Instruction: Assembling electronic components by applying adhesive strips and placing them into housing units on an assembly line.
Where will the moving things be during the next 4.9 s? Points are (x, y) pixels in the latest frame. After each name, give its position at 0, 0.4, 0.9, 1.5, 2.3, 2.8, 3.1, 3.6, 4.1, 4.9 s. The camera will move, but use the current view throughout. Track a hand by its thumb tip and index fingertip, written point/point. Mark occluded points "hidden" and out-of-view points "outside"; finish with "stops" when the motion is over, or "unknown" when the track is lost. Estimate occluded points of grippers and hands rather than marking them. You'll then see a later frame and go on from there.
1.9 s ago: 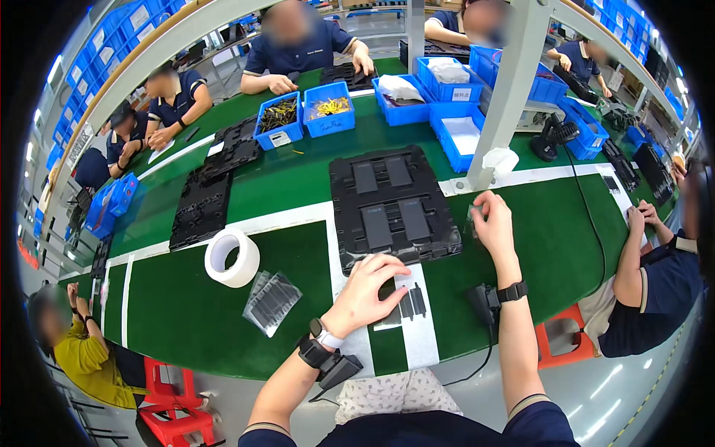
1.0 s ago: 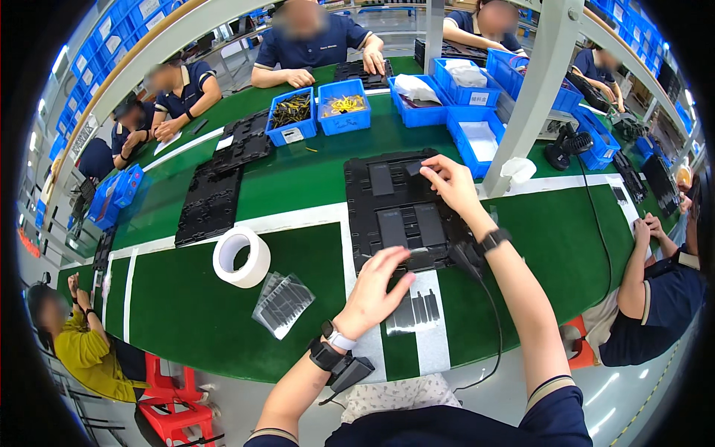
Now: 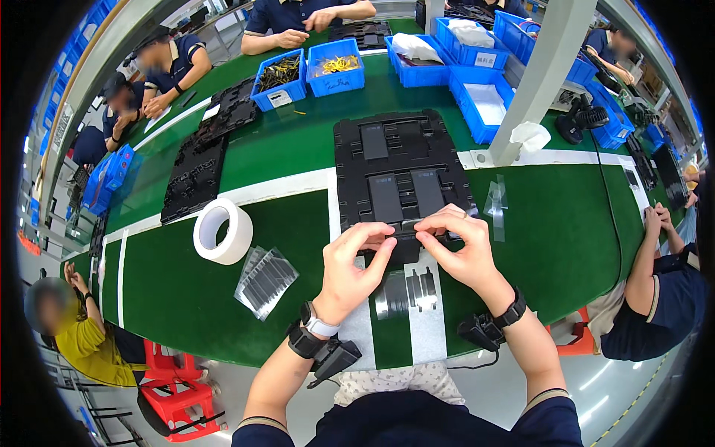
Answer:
flat black battery: (404, 245) (404, 245) (407, 242) (415, 256) (456, 294) (451, 297) (450, 297) (454, 296) (457, 295) (407, 252)
clear sheet of black adhesive strips: (406, 293) (406, 293) (406, 293) (406, 293) (415, 296) (414, 299) (414, 300) (413, 301) (415, 292) (390, 193)
left hand: (389, 243)/(388, 230) (389, 238)/(388, 230) (404, 246)/(401, 235) (411, 261)/(417, 251) (413, 292)/(417, 275) (420, 300)/(421, 280) (419, 301)/(421, 281) (420, 301)/(421, 281) (430, 290)/(425, 240) (395, 239)/(386, 225)
right hand: (419, 236)/(420, 227) (417, 236)/(418, 229) (414, 243)/(415, 219) (434, 246)/(423, 225) (451, 313)/(450, 291) (455, 317)/(449, 299) (457, 316)/(449, 299) unknown

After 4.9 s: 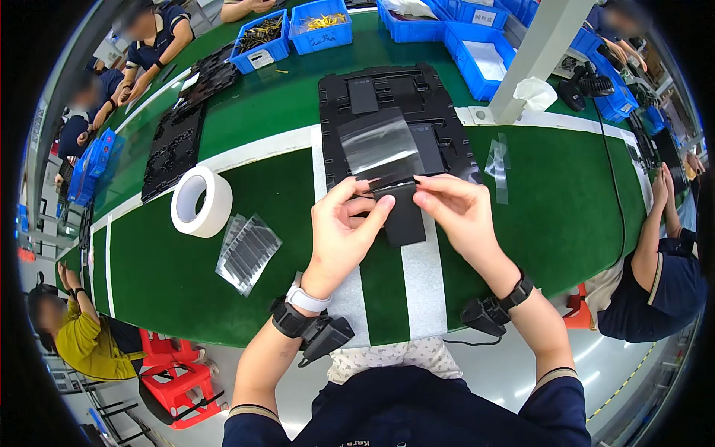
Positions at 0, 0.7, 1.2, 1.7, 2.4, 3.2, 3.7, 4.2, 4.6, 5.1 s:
flat black battery: (401, 216) (410, 234) (404, 221) (403, 229) (387, 210) (398, 210) (400, 212) (393, 218) (405, 204) (405, 200)
clear sheet of black adhesive strips: (381, 149) (395, 177) (400, 182) (399, 186) (451, 141) (449, 165) stops
left hand: (388, 200)/(378, 186) (397, 217)/(390, 201) (386, 205)/(382, 194) (385, 207)/(383, 199) (384, 202)/(385, 202) (391, 204)/(406, 207) (398, 212)/(407, 216) (388, 210)/(382, 232) (388, 198)/(405, 205) (394, 204)/(408, 200)
right hand: (416, 202)/(412, 175) (416, 203)/(414, 209) (407, 215)/(402, 208) (405, 226)/(400, 219) (445, 171)/(434, 174) (417, 207)/(407, 168) (427, 194)/(413, 194) (429, 226)/(414, 214) (418, 204)/(417, 189) (423, 201)/(430, 177)

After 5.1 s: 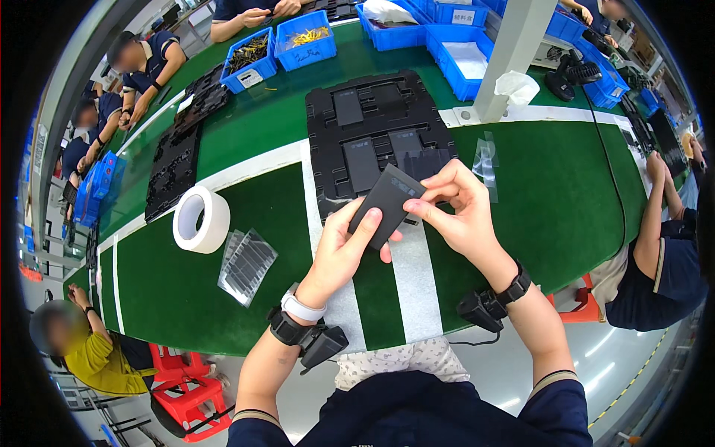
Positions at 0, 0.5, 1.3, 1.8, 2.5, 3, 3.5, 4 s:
flat black battery: (387, 206) (379, 187) (388, 99) stops
clear sheet of black adhesive strips: (426, 164) (426, 164) (426, 164) (426, 164) (401, 203) (392, 216) (405, 262) (391, 271)
left hand: (380, 210)/(396, 206) (381, 207)/(385, 196) (388, 213)/(391, 205) (386, 209)/(390, 201) (378, 200)/(366, 182) (382, 212)/(380, 201) (403, 252)/(404, 228) (396, 248)/(399, 236)
right hand: (409, 206)/(415, 182) (397, 221)/(404, 155) (415, 126)/(399, 108) (422, 132)/(391, 112) (406, 202)/(407, 183) (393, 215)/(398, 200) (473, 142)/(480, 136) (393, 141)/(390, 128)

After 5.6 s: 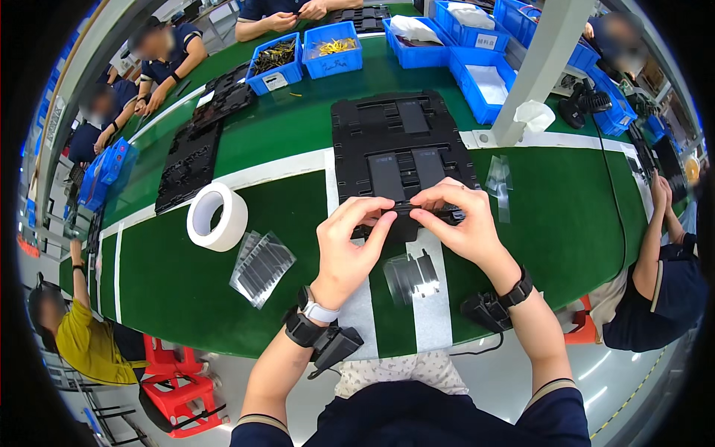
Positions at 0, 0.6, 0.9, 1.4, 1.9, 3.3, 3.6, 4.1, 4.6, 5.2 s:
flat black battery: (402, 222) (403, 224) (413, 226) (420, 239) (462, 275) (452, 277) (453, 275) (403, 232) (401, 228) (412, 249)
clear sheet of black adhesive strips: (411, 277) (411, 277) (411, 277) (411, 277) (415, 274) (413, 281) (415, 279) (402, 179) (402, 193) (408, 183)
left hand: (389, 215)/(387, 201) (387, 210)/(387, 199) (406, 231)/(409, 220) (413, 240)/(425, 232) (418, 271)/(416, 254) (424, 280)/(423, 260) (424, 277)/(423, 255) (403, 228)/(394, 202) (399, 223)/(391, 205) (402, 235)/(400, 218)
right hand: (416, 215)/(416, 201) (410, 214)/(414, 202) (424, 213)/(420, 183) (451, 207)/(421, 196) (456, 291)/(450, 261) (460, 298)/(450, 277) (461, 294)/(451, 274) (414, 229)/(414, 211) (424, 217)/(423, 212) (425, 222)/(426, 227)

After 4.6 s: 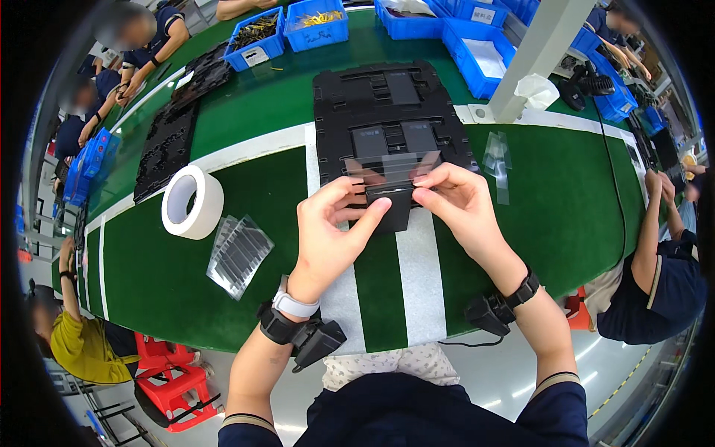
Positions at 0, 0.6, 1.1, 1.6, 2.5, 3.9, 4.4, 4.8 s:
flat black battery: (389, 209) (401, 235) (407, 210) (398, 230) (395, 210) (390, 220) (411, 202) (406, 200)
clear sheet of black adhesive strips: (390, 170) (396, 159) (413, 152) (416, 193) (436, 162) (436, 162) (436, 162) hidden
left hand: (386, 204)/(377, 184) (390, 217)/(387, 198) (393, 215)/(390, 182) (389, 209)/(384, 197) (389, 197)/(388, 182) (394, 217)/(390, 219) (383, 195)/(405, 203) (394, 208)/(404, 202)
right hand: (415, 197)/(413, 191) (416, 203)/(416, 208) (407, 210)/(405, 201) (399, 226)/(393, 210) (408, 204)/(402, 183) (423, 217)/(427, 214) (422, 201)/(422, 186) (419, 203)/(416, 156)

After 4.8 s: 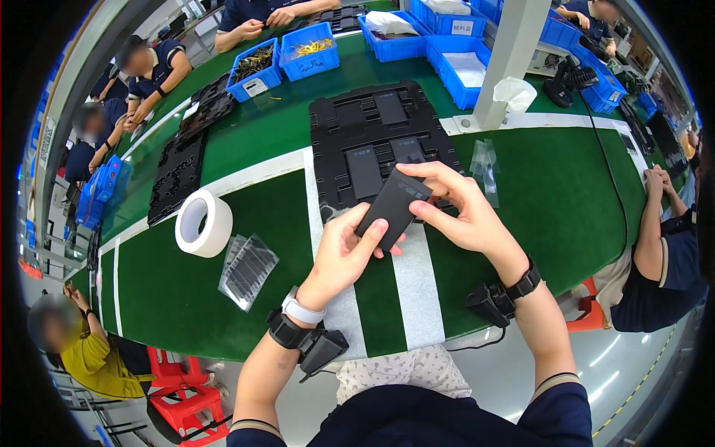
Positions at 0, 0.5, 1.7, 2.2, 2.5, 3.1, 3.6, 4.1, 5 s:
flat black battery: (393, 209) (398, 209) (349, 117) stops
clear sheet of black adhesive strips: hidden hidden (416, 176) (410, 183) (392, 188) (417, 162) (413, 161) (382, 204) (393, 220)
left hand: (385, 218)/(396, 213) (401, 236)/(407, 226) (376, 220)/(377, 219) (373, 215)/(362, 193) (368, 209)/(363, 199) (362, 199)/(361, 192) (357, 197)/(356, 194) (382, 213)/(380, 199) (391, 222)/(389, 204)
right hand: (408, 212)/(401, 168) (408, 199)/(423, 172) (403, 194)/(421, 181) (402, 198)/(404, 172) (399, 210)/(390, 183) (435, 163)/(430, 159) (425, 161)/(425, 154) (392, 206)/(402, 196) (420, 172)/(418, 176)

